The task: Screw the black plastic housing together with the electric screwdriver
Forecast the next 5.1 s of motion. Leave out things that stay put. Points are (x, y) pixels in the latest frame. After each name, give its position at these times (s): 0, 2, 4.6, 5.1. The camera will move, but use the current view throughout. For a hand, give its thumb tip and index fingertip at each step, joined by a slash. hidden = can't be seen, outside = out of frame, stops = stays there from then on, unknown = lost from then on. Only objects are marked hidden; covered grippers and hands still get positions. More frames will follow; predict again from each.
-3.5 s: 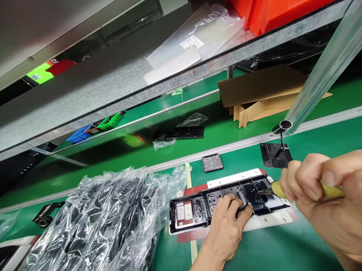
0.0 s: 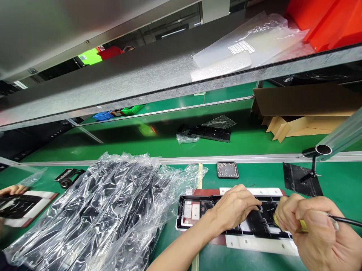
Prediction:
left hand: (258, 207)/(262, 207) (237, 202)/(237, 205) (237, 167)/(234, 168) (227, 186)/(231, 187)

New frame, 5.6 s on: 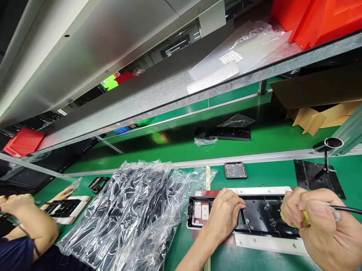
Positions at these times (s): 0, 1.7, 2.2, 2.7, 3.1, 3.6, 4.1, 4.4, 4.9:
yellow-handled corded electric screwdriver: (299, 217) hidden (296, 214) (291, 214) (295, 216) (293, 213) (289, 213) (286, 213) (287, 210)
left hand: (243, 204)/(247, 207) (227, 211)/(229, 200) (224, 223)/(227, 205) (245, 238)/(244, 216) (249, 239)/(250, 221) (249, 239)/(249, 221) (237, 228)/(245, 220) (237, 212)/(249, 211) unknown

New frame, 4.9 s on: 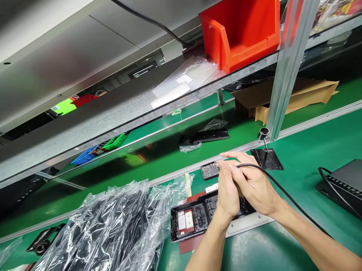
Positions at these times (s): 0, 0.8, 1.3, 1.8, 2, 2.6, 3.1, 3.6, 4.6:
right hand: (230, 168)/(218, 169) (231, 170)/(229, 182) (229, 170)/(226, 181) (228, 171)/(228, 182) (229, 171)/(228, 181) (229, 171)/(226, 179) (231, 171)/(230, 179) (230, 172)/(232, 181) (229, 173)/(229, 181)

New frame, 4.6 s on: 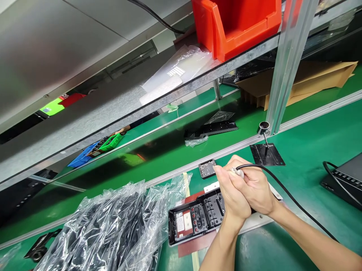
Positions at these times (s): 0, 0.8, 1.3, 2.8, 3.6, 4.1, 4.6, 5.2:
yellow-handled corded electric screwdriver: (239, 181) (239, 182) (241, 182) (239, 182) (239, 182) (238, 184) (241, 186) (240, 189)
left hand: (218, 168)/(238, 180) (219, 167)/(244, 181) (219, 166)/(243, 182) (219, 168)/(235, 183) (218, 168)/(242, 182) (220, 169)/(247, 173) unknown
right hand: (227, 174)/(226, 182) (227, 174)/(225, 183) (228, 175)/(228, 184) (227, 176)/(223, 183) (227, 175)/(222, 182) (229, 178)/(219, 173) (232, 171)/(223, 173) (236, 169)/(241, 185)

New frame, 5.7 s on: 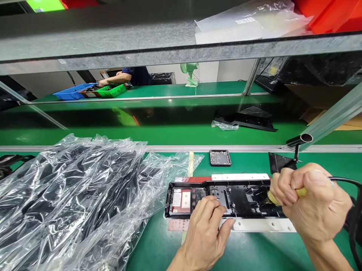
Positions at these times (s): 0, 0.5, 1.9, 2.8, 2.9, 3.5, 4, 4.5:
left hand: (229, 220)/(230, 212) (233, 221)/(231, 213) (238, 225)/(233, 211) stops
right hand: (300, 169)/(300, 187) (301, 169)/(300, 190) (303, 169)/(301, 191) (306, 170)/(303, 194) (306, 171)/(302, 193) (304, 171)/(302, 193) (302, 172)/(301, 194) (302, 174)/(300, 195)

